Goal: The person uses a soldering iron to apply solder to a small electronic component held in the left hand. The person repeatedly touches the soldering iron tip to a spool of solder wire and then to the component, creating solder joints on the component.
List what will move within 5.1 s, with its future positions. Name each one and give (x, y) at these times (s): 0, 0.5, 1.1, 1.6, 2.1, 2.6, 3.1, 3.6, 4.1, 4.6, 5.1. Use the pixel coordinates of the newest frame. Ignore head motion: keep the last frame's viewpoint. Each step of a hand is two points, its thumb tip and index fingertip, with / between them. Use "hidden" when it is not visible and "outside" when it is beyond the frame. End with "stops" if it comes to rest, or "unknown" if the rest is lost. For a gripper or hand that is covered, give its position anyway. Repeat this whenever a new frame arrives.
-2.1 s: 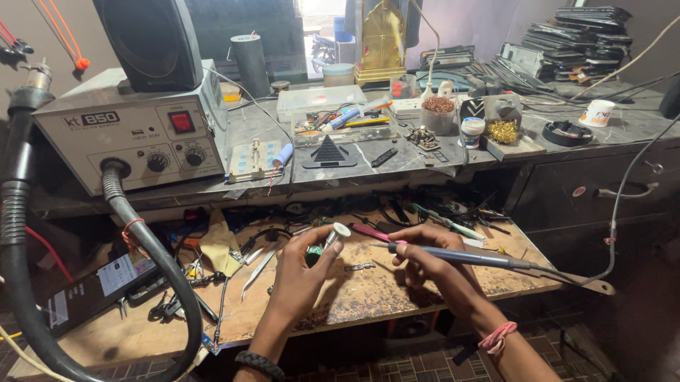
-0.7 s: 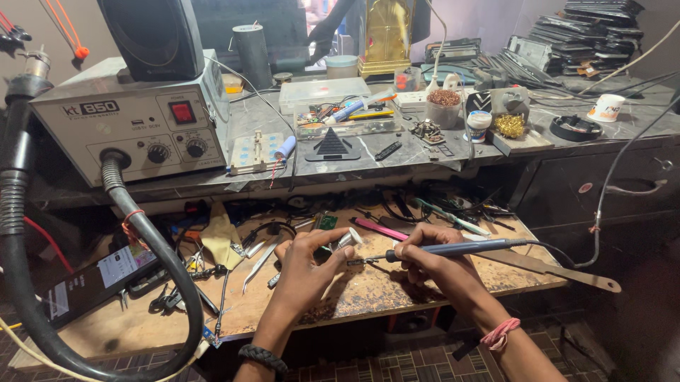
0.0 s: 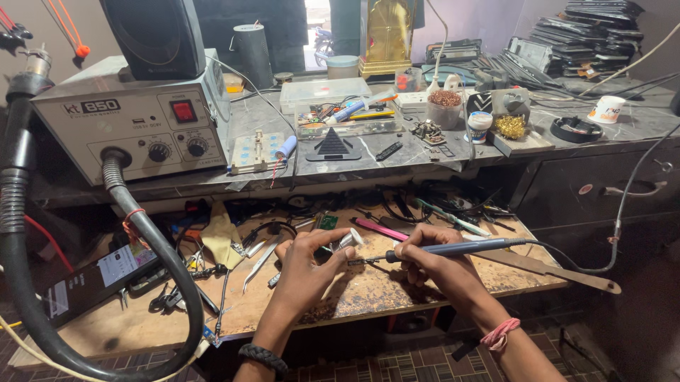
small white solder wire spool: (350, 240) (350, 241) (351, 242) (352, 241) (352, 242) (353, 243) (346, 238) (339, 235) (342, 250) (330, 240) (336, 247)
left hand: (356, 253)/(348, 235) (355, 254)/(349, 236) (355, 254)/(350, 237) (356, 255)/(350, 235) (356, 256)/(350, 237) (357, 258)/(350, 238) (352, 247)/(345, 231) (347, 243)/(337, 230) (351, 260)/(346, 238) (338, 254)/(332, 239) (355, 271)/(353, 260)
right hand: (399, 249)/(404, 257) (400, 246)/(404, 256) (400, 246)/(404, 256) (401, 246)/(405, 256) (400, 246)/(405, 256) (400, 247)/(405, 257) (402, 245)/(405, 255) (410, 236)/(406, 242) (404, 237)/(404, 231) (403, 242)/(403, 241) (398, 252)/(399, 257)

